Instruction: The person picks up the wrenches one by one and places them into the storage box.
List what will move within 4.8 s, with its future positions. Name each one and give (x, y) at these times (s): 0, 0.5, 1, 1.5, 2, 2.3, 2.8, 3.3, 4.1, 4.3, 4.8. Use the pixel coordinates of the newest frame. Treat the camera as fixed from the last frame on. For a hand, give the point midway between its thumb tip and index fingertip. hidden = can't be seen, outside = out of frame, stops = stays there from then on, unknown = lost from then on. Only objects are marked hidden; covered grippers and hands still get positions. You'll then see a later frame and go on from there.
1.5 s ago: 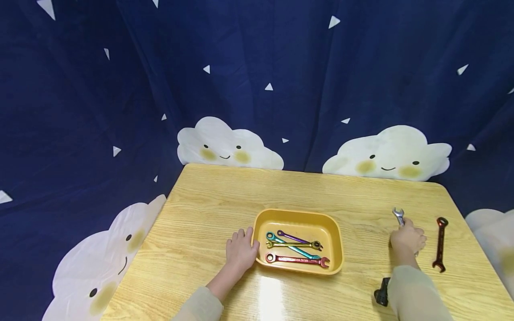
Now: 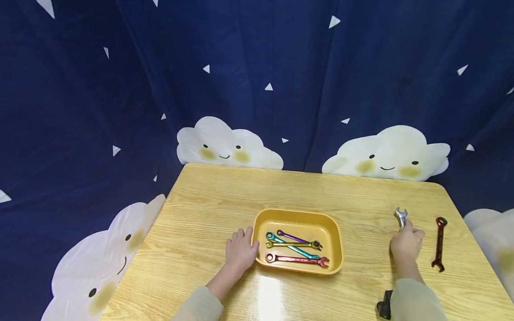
silver open-end wrench: (406, 233) (404, 230) (401, 224) (391, 214) (378, 208) (368, 207) (355, 205) (342, 208) (318, 215) (314, 218) (306, 224)
right hand: (406, 227) (407, 221) (401, 215) (391, 203) (377, 199) (367, 197) (352, 197) (337, 200) (312, 208) (307, 211) (297, 217)

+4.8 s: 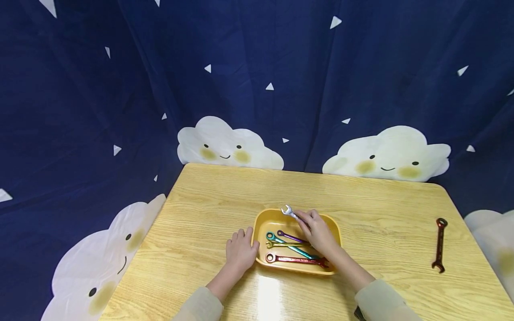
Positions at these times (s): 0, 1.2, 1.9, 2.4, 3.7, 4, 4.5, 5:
silver open-end wrench: (306, 224) (300, 232) stops
right hand: (297, 217) (291, 227) (292, 230) (293, 230) (307, 221) (319, 214) (343, 209) (365, 208)

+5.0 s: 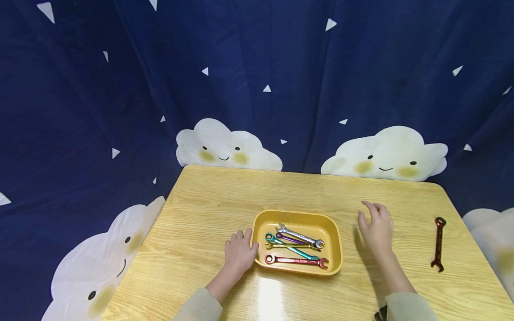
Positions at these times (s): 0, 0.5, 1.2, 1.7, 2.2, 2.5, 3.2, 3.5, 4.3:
right hand: (363, 208) (383, 209) (406, 213) (421, 219) (432, 224) (435, 226) (442, 233) (442, 236) (441, 240)

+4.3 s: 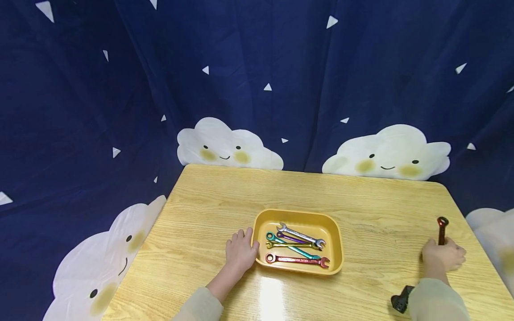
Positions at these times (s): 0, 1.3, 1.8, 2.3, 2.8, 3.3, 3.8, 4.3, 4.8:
dark copper-red ratchet wrench: (441, 244) hidden (441, 244) (440, 243) (436, 238) (432, 227) (418, 214) (400, 204) (380, 196)

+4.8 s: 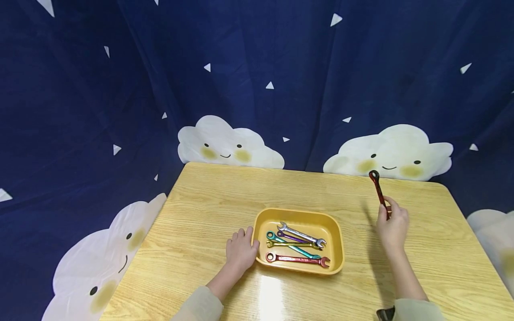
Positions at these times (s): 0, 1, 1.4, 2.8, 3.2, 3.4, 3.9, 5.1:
dark copper-red ratchet wrench: (381, 196) (340, 200) (325, 207) (292, 231) (289, 237) (288, 241) (287, 246) (288, 249)
right hand: (385, 201) (345, 206) (330, 211) (296, 235) (292, 239) (291, 241) (290, 245) (287, 249)

